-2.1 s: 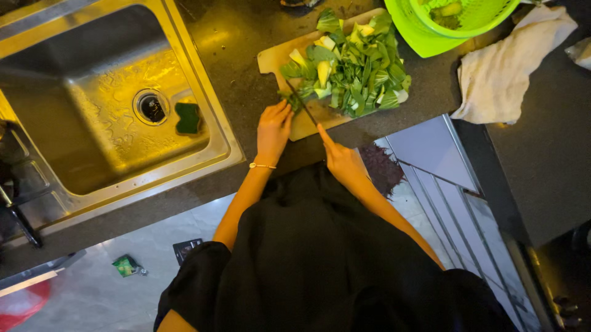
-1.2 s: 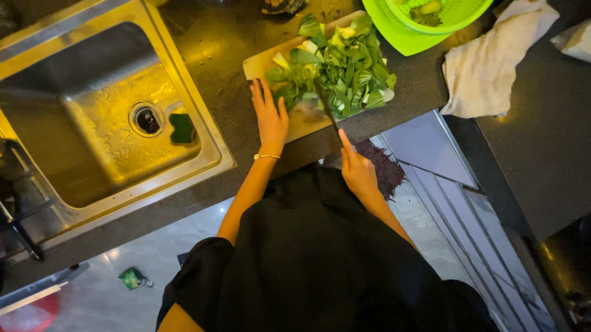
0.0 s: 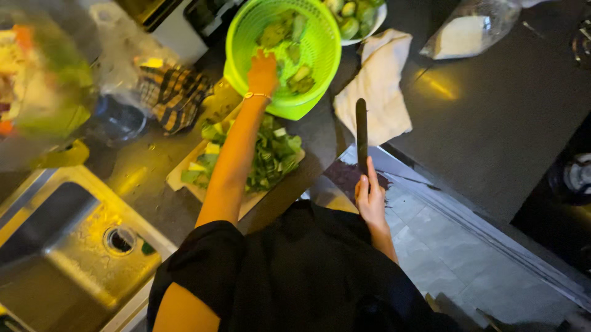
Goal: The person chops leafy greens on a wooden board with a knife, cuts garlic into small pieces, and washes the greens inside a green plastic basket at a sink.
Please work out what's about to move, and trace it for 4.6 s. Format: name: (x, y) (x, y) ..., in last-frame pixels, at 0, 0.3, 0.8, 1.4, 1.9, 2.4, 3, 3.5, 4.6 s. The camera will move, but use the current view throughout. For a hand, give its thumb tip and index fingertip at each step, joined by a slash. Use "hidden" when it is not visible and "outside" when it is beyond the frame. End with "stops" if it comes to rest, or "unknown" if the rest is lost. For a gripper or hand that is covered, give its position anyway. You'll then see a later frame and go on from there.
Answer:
kitchen knife with wooden handle: (363, 150) (379, 130) (369, 114) (372, 108) (364, 106) (375, 112) (371, 108) (366, 108) (370, 111)
handful of wilted leaf scraps: (282, 37) (290, 47) (292, 47) (295, 50) (286, 59) (292, 66) (300, 53) (290, 61) (301, 64)
left hand: (270, 69)/(271, 55) (295, 64)/(291, 53) (294, 54)/(293, 41) (300, 53)/(293, 37) (270, 49)/(273, 36) (283, 38)/(276, 35) (298, 40)/(300, 21) (273, 40)/(263, 30) (304, 68)/(303, 57)
right hand: (363, 178)/(370, 158) (379, 155)/(386, 136) (373, 138)/(378, 119) (375, 133)/(380, 114) (367, 130)/(371, 111) (376, 136)/(382, 118) (372, 133)/(378, 113) (369, 133)/(374, 114) (371, 136)/(378, 117)

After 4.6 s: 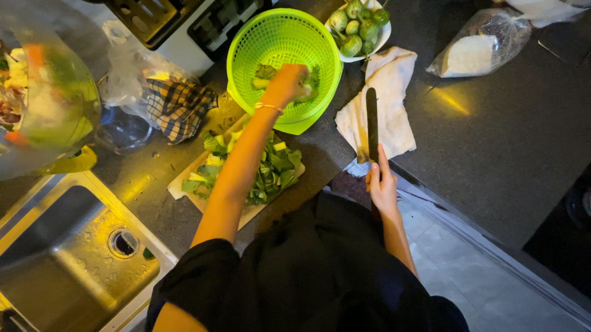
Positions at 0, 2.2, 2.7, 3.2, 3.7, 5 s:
kitchen knife with wooden handle: (373, 139) (204, 237) (231, 233) (235, 230) (327, 176) (300, 163)
handful of wilted leaf scraps: (303, 87) outside hidden hidden hidden hidden
wilted green leaf with stalk: (263, 78) (263, 78) (263, 78) (263, 78) (263, 78) (221, 89)
left hand: (306, 91)/(306, 79) outside (184, 223)/(170, 207) (213, 221)/(193, 205) (216, 164)/(214, 155) (200, 100)/(199, 83)
right hand: (373, 165)/(381, 145) (255, 231)/(254, 209) (276, 227)/(276, 209) (277, 224)/(273, 209) (339, 186)/(350, 167) (239, 81)/(228, 72)

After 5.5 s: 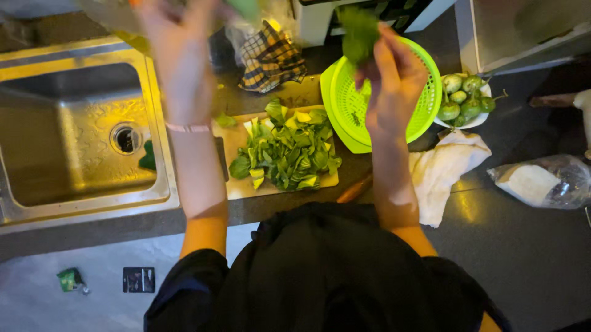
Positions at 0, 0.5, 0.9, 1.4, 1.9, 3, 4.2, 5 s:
pile of chopped leafy greens: (286, 148) (286, 148) (286, 148) (286, 148) (286, 148) (289, 137) (357, 113) (357, 113)
handful of chopped leafy greens: hidden hidden hidden hidden hidden hidden (298, 163) (354, 110)
left hand: (214, 5)/outside (135, 120)/(88, 112) (127, 269)/(122, 255) (152, 245)/(156, 240) (207, 180)/(148, 160) (302, 144)/(282, 116) (297, 190)/(292, 146) (339, 121)/(346, 90)
right hand: (378, 45)/(378, 30) (358, 33)/(357, 18) (350, 123)/(351, 98) (347, 90)/(346, 85) (245, 121)/(237, 59) (285, 167)/(287, 134) (303, 192)/(297, 145) (348, 109)/(363, 95)

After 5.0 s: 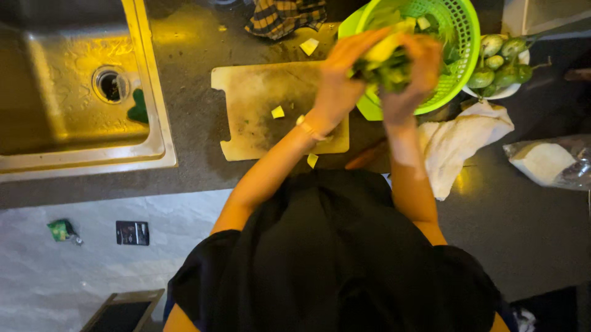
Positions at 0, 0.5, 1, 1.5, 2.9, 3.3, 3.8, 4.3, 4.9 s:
green plastic colander basket: (418, 51) (418, 51) (418, 51) (418, 51) (422, 55) (423, 67) (409, 67) (400, 61) (402, 90)
pile of chopped leafy greens: (429, 46) (429, 46) (429, 46) (429, 46) (427, 63) (430, 69) (414, 70) (397, 69) (395, 98)
left hand: (365, 74)/(383, 32) (296, 105)/(285, 84) (293, 121)/(289, 117) (310, 168)/(313, 163) (375, 86)/(362, 60) (379, 100)/(376, 75) (363, 107)/(360, 85) (366, 95)/(365, 80) (371, 112)/(327, 75)
right hand: (378, 60)/(400, 43) (319, 131)/(325, 105) (314, 130)/(315, 111) (379, 75)/(388, 61) (451, 101)/(466, 92) (461, 116)/(478, 103) (464, 112)/(482, 98) (524, 113)/(555, 109) (548, 100)/(569, 97)

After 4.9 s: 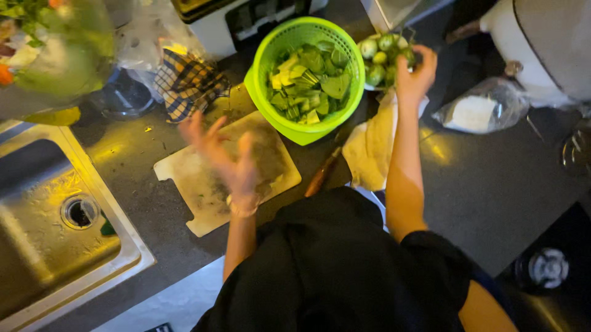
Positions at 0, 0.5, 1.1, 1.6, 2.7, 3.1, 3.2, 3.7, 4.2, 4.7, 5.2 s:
kitchen knife with wooden handle: (331, 159) (331, 159) (320, 173) (303, 181) (235, 197) (238, 196) (236, 193) (225, 181) (219, 176) (257, 183) (234, 197)
small round green eggplant: (406, 58) (234, 173) (191, 208) (185, 207) (178, 198) (178, 197) (179, 196) (176, 195) (172, 195) (164, 204) (174, 198)
left hand: (246, 140)/(191, 130) (216, 206)/(183, 192) (201, 215)/(181, 198) (189, 215)/(177, 200) (183, 205)/(169, 192) (184, 203)/(171, 190) (185, 203)/(172, 190) (182, 202)/(168, 190) (177, 201)/(163, 191) (160, 207)/(155, 194) (178, 206)/(166, 190)
right hand: (399, 56)/(411, 46) (242, 166)/(239, 162) (289, 191)/(308, 174) (275, 232)/(285, 225) (220, 241)/(224, 230) (228, 235)/(233, 233) (225, 232)/(229, 231) (210, 223)/(216, 222) (207, 221)/(216, 222) (234, 235)/(243, 235) (222, 241)/(231, 240)

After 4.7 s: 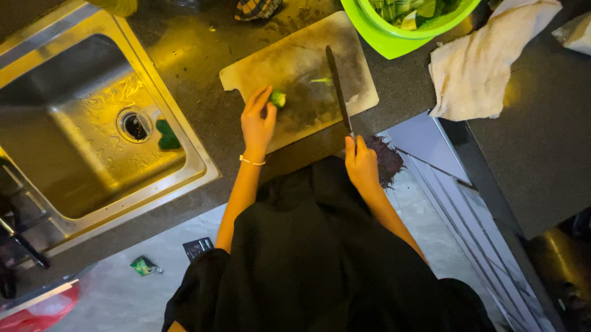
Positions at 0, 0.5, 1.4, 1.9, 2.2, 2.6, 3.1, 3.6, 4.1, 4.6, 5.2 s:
kitchen knife with wooden handle: (341, 99) (315, 113) (296, 103) (313, 117) (320, 107) (306, 111) (304, 111) (304, 109) (299, 108) (298, 108) (287, 100)
left hand: (273, 103)/(269, 86) (290, 103)/(278, 84) (286, 99)/(277, 94) (270, 97)/(268, 90) (279, 98)/(269, 87) (277, 93)/(270, 88) (278, 89)/(272, 89) (274, 93)/(269, 91) (272, 94)/(268, 92) (273, 96)/(270, 93) (275, 98)/(272, 95)
right hand: (346, 140)/(351, 143) (334, 145)/(340, 147) (315, 133)/(325, 134) (334, 143)/(340, 144) (337, 142)/(342, 142) (325, 142)/(334, 146) (322, 141)/(333, 144) (321, 137)/(332, 138) (318, 139)/(326, 144) (318, 139)/(324, 143) (304, 128)/(313, 131)

